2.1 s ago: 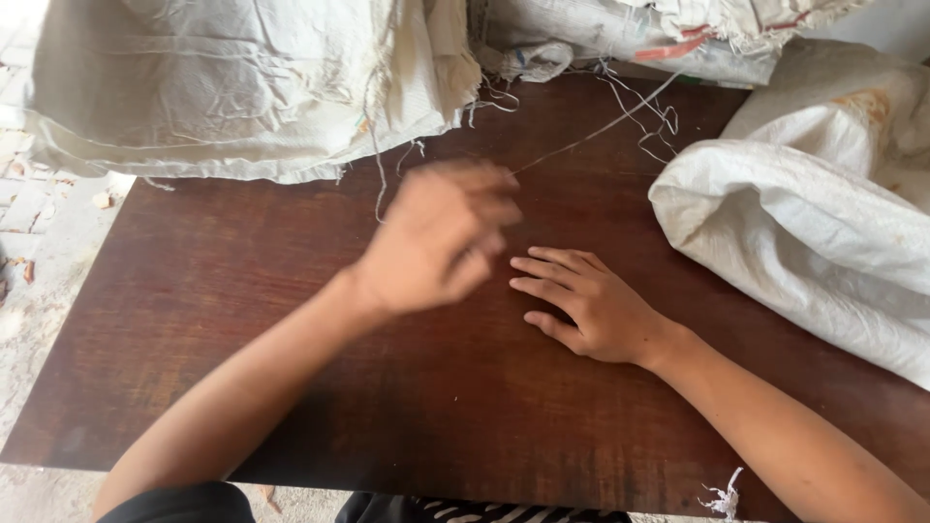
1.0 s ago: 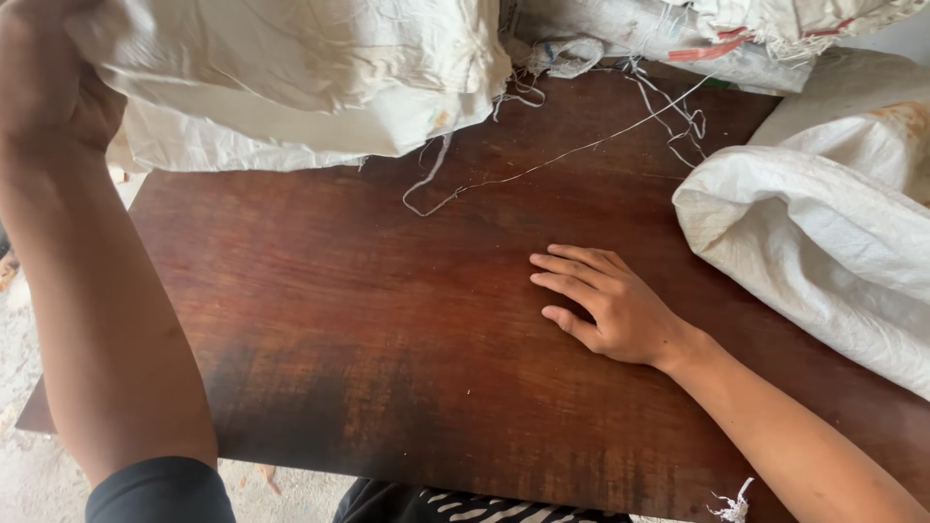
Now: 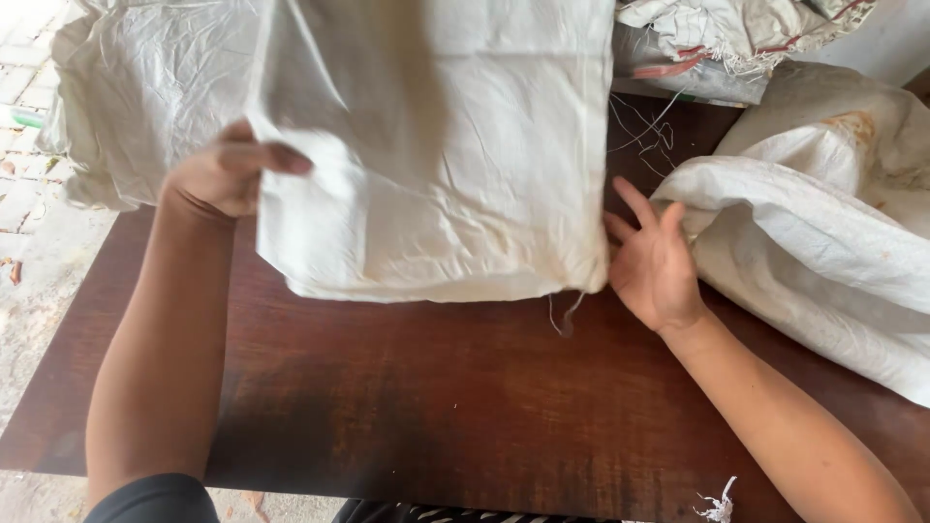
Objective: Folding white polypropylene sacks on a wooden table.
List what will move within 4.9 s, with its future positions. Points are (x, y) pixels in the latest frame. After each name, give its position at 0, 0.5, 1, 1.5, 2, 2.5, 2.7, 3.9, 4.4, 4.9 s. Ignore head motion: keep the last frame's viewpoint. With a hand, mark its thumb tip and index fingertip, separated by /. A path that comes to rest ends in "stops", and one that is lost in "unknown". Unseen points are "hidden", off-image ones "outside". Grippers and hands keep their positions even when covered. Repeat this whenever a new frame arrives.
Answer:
white woven polypropylene sack: (436, 123) (499, 170) (549, 193) (549, 195) (546, 197) (543, 215) (539, 240) (530, 301) (551, 308) (544, 267)
left hand: (280, 166)/(281, 151) (333, 109)/(334, 46) (426, 170)/(425, 134) (417, 176)/(423, 147) (415, 176)/(420, 160) (416, 176)/(422, 167) (405, 174)/(415, 162) (434, 181)/(452, 161) (432, 177)/(456, 162) (403, 396)/(418, 365)
right hand: (678, 202)/(609, 179) (698, 338)/(655, 274) (671, 263)/(658, 225) (695, 213)/(678, 197) (675, 242)/(690, 176) (688, 232)/(690, 202) (698, 233)/(696, 203) (686, 270)/(676, 241) (675, 289)/(685, 236) (558, 104)/(544, 85)

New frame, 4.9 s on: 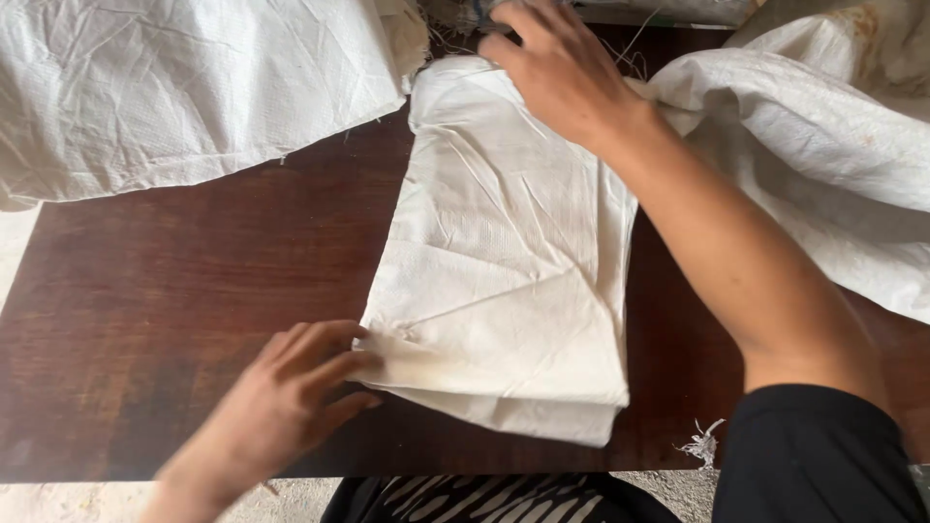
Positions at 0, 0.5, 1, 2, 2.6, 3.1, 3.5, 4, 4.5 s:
white woven polypropylene sack: (506, 254) (508, 178) (519, 129) (525, 146) (528, 147) (525, 147) (525, 145) (538, 139) (545, 140)
left hand: (374, 402)/(386, 368) (438, 311)/(429, 264) (460, 285)/(493, 235) (471, 283)/(491, 248) (482, 268)/(487, 246) (456, 246)/(461, 226) (461, 251)/(464, 229) (458, 261)/(454, 236) (442, 253)/(444, 238)
right hand: (510, 70)/(493, 50) (558, 294)/(546, 222) (567, 262)/(550, 226) (567, 293)/(566, 258) (567, 283)/(571, 260) (578, 269)/(582, 239) (572, 287)/(586, 273) (611, 247)/(622, 241) (625, 271)/(628, 254)

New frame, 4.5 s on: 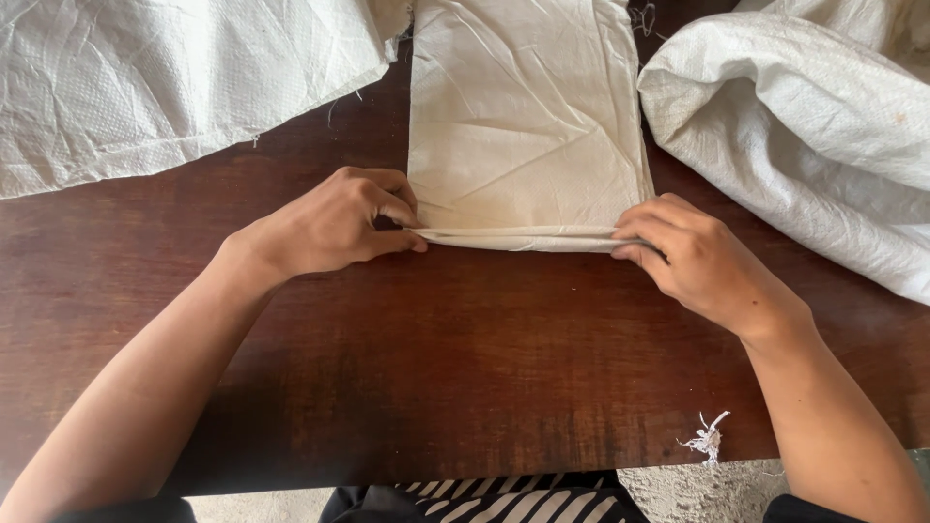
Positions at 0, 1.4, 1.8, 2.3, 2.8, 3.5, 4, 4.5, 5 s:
white woven polypropylene sack: (526, 119) (522, 115) (522, 114) (522, 105) stops
left hand: (419, 245)/(421, 228) (409, 219)/(412, 209) (417, 237)/(408, 217) (421, 192)/(395, 198) (423, 185)/(390, 197) (426, 186)/(392, 180) (422, 213)/(410, 185) (423, 188)/(400, 186) (407, 172)/(397, 178)
right hand: (614, 258)/(617, 240) (619, 246)/(617, 236) (613, 255)/(614, 231) (629, 207)/(616, 197) (631, 203)/(612, 203) (605, 229)/(611, 205) (612, 206)/(614, 194) (610, 188)/(620, 182) (614, 233)/(618, 205)

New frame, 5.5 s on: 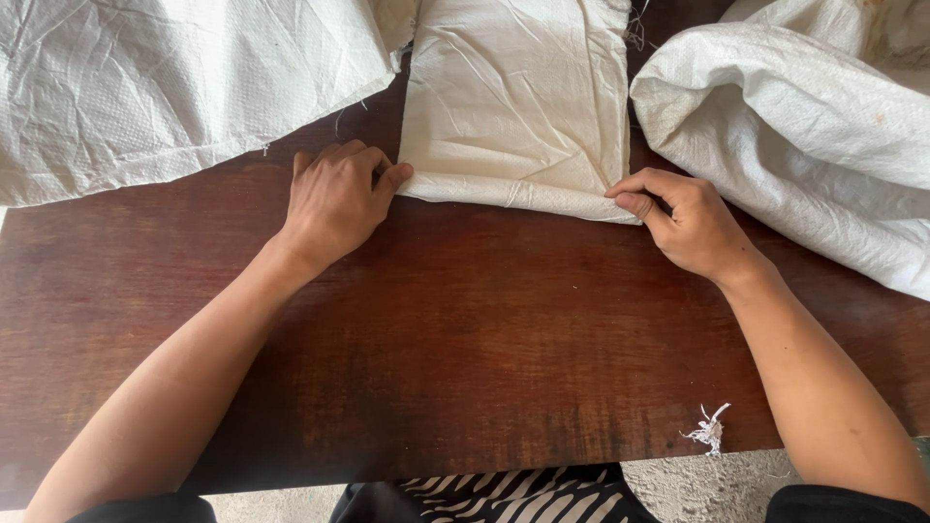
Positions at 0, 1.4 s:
left hand: (407, 169)/(382, 185) (403, 169)/(394, 167)

